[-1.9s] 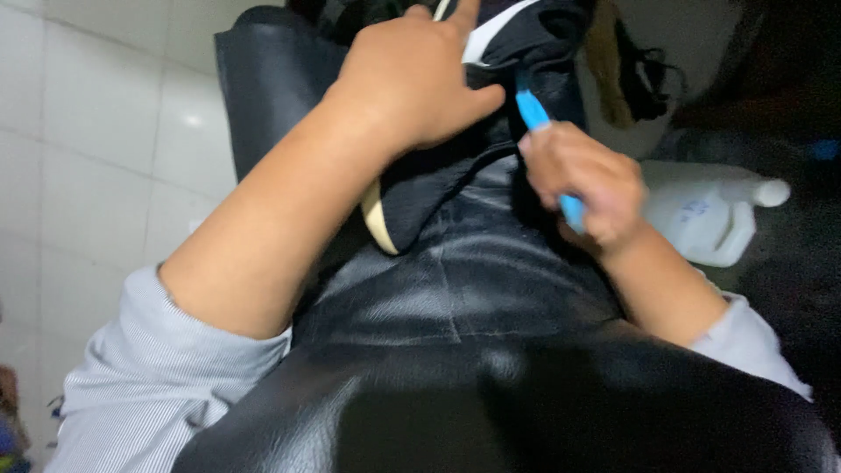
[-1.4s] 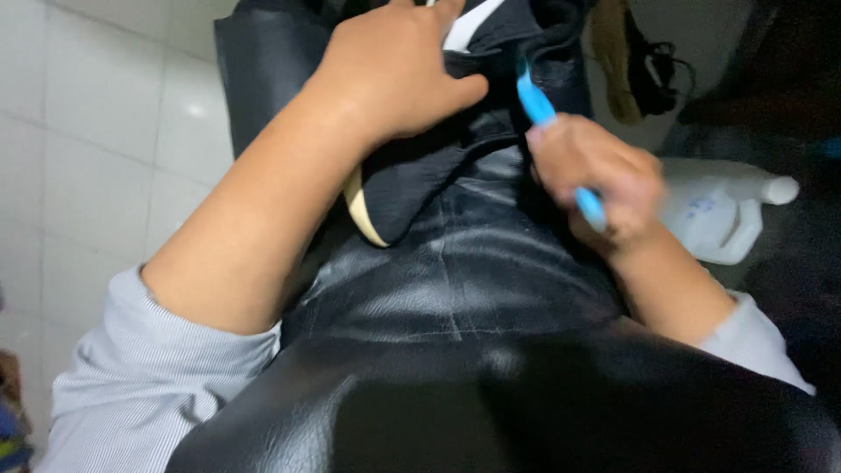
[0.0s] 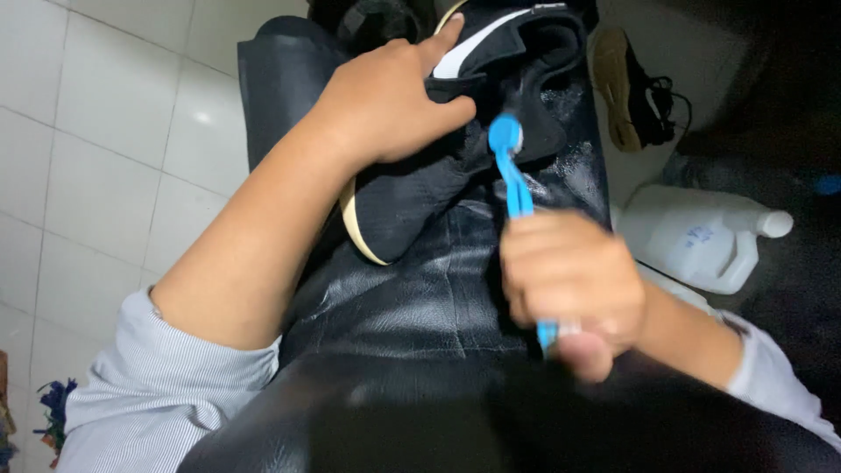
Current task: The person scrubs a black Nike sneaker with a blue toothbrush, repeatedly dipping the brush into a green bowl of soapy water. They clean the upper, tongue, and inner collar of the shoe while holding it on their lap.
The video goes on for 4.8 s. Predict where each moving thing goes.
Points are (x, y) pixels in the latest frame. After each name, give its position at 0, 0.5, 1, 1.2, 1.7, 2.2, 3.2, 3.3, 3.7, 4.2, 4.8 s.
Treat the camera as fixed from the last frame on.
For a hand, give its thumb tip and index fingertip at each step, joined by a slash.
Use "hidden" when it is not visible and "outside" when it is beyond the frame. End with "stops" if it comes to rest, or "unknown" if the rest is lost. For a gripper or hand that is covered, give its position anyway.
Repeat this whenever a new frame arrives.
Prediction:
black sneaker with white stripe: (447, 138) (450, 135) (448, 136) (446, 136) (454, 136) (455, 140) outside hidden hidden hidden outside
blue long-handled brush: (526, 234) (541, 222) (544, 208) (535, 154) (543, 143) (552, 158) hidden hidden hidden hidden hidden
left hand: (468, 104)/(460, 14) (474, 100)/(462, 10) (472, 103)/(460, 12) (468, 100)/(473, 36) (480, 99)/(467, 4) (486, 103)/(468, 5) unknown
right hand: (567, 336)/(534, 329) (632, 325)/(569, 319) (601, 267)/(571, 301) (563, 207)/(541, 241) (589, 193)/(554, 221) (624, 209)/(565, 233) unknown

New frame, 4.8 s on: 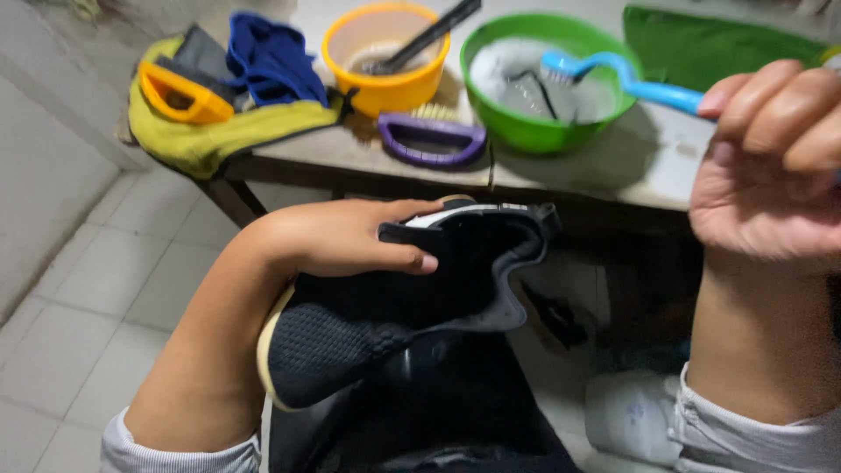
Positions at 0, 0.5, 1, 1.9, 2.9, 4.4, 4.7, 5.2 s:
black sneaker with white stripe: (401, 300) (417, 323) (408, 340) (388, 364) stops
blue long-handled brush: (710, 105) hidden hidden (446, 366) (441, 368) (461, 394) (447, 374) (454, 384)
left hand: (428, 265)/(443, 203) (442, 293)/(444, 227) (418, 319)/(408, 275) (392, 335)/(390, 302) (391, 330)/(378, 341) (388, 340)/(383, 297) stops

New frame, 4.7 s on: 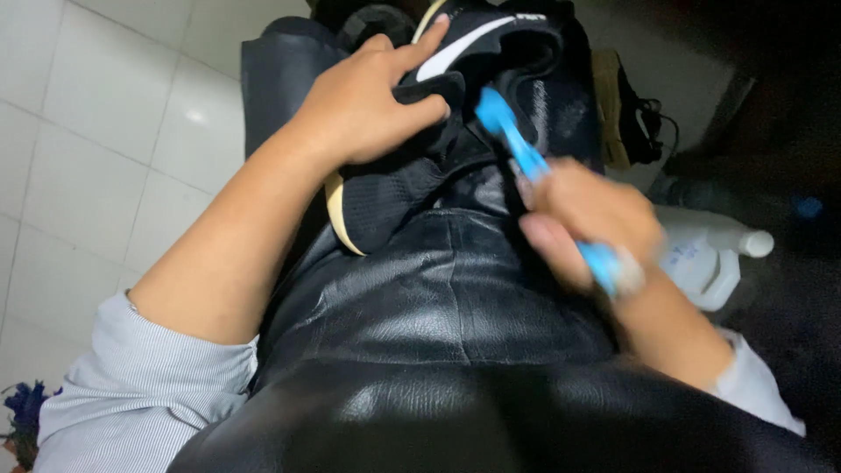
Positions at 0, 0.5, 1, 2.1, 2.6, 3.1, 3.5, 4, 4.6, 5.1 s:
blue long-handled brush: (552, 191) (556, 207) (555, 217) (673, 163) (619, 191) (723, 141) (631, 168) (692, 111) (637, 84) (580, 160)
right hand: (523, 223)/(555, 243) (529, 232)/(553, 238) (537, 237)/(552, 254) (643, 177)/(653, 197) (590, 176)/(622, 210) (673, 200)/(723, 168) (643, 123)/(627, 167) (760, 76)/(716, 114) (678, 6)/(643, 84) (573, 107)/(570, 163)

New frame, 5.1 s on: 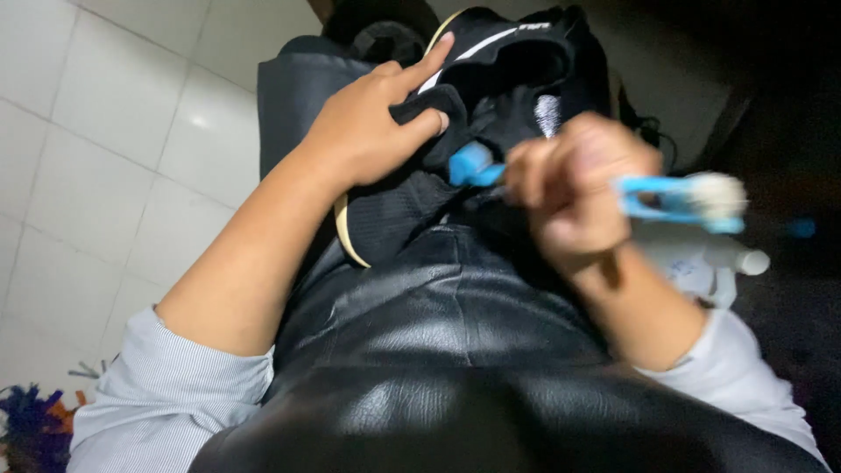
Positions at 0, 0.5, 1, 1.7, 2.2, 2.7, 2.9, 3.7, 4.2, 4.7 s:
blue long-handled brush: (585, 188) (638, 154) (678, 170) (692, 140) (622, 144) (601, 183) (583, 175) (555, 156) (555, 196) (586, 213)
left hand: (439, 119)/(451, 42) (438, 122)/(447, 43) (442, 105)/(449, 31) (457, 93)/(453, 29) (460, 96)/(453, 31) (462, 96)/(456, 26) (459, 97)/(453, 29) (469, 94)/(458, 26) (460, 94)/(454, 28) (457, 97)/(451, 30)
right hand: (579, 140)/(575, 190) (654, 96)/(636, 172) (649, 178)/(647, 197) (654, 159)/(746, 124) (599, 83)/(591, 171) (583, 179)/(560, 201) (591, 142)/(564, 194) (544, 139)/(555, 177) (538, 174)/(542, 206) (554, 207)/(571, 236)

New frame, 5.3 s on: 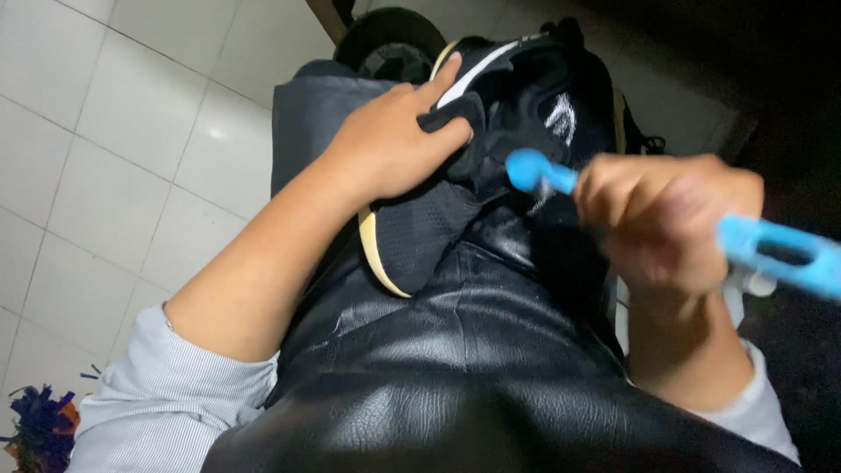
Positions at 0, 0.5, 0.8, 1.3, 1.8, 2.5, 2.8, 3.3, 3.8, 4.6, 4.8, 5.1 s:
black sneaker with white stripe: (457, 163) (457, 163) (462, 161) (462, 161) outside (720, 33) (642, 110) (506, 179) (484, 181) stops
blue long-handled brush: (670, 219) (676, 193) (730, 187) (810, 176) hidden hidden outside (595, 323) (559, 308) (545, 233) (543, 260) (544, 225)
left hand: (465, 122)/(458, 58) (466, 123)/(460, 55) (467, 130)/(463, 60) (463, 122)/(470, 48) outside outside outside (516, 148)/(526, 54) (486, 138)/(489, 58) stops
right hand: (649, 208)/(624, 243) (639, 162)/(637, 211) (733, 144)/(734, 201) outside unknown

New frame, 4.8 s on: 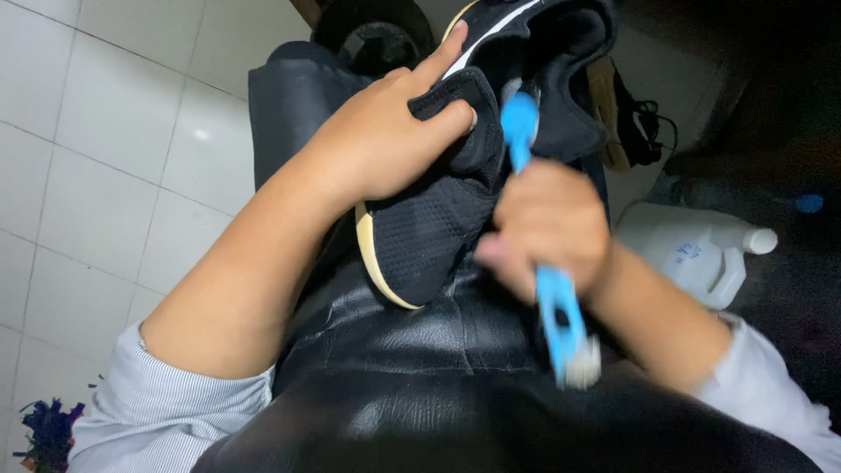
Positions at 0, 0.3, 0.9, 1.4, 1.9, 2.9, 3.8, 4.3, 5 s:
black sneaker with white stripe: (476, 151) (477, 149) (475, 151) (475, 151) (477, 154) (477, 153) (473, 150) (452, 176) (442, 173)
blue long-handled brush: (541, 230) (540, 193) (547, 260) (547, 254) (553, 242) (567, 239) (551, 232) (634, 210) (622, 186)
left hand: (467, 106)/(466, 21) (469, 105)/(466, 19) (466, 109)/(465, 21) (468, 107)/(465, 21) (474, 111)/(466, 24) (476, 111)/(469, 22) (472, 107)/(465, 14) (454, 126)/(465, 52) (441, 128)/(449, 57)
right hand: (482, 232)/(521, 245) (486, 226)/(517, 237) (484, 248)/(511, 253) (495, 238)/(518, 247) (502, 227)/(529, 240) (526, 224)/(548, 237) (501, 224)/(534, 239) (639, 206)/(650, 201) (598, 168)/(609, 206)

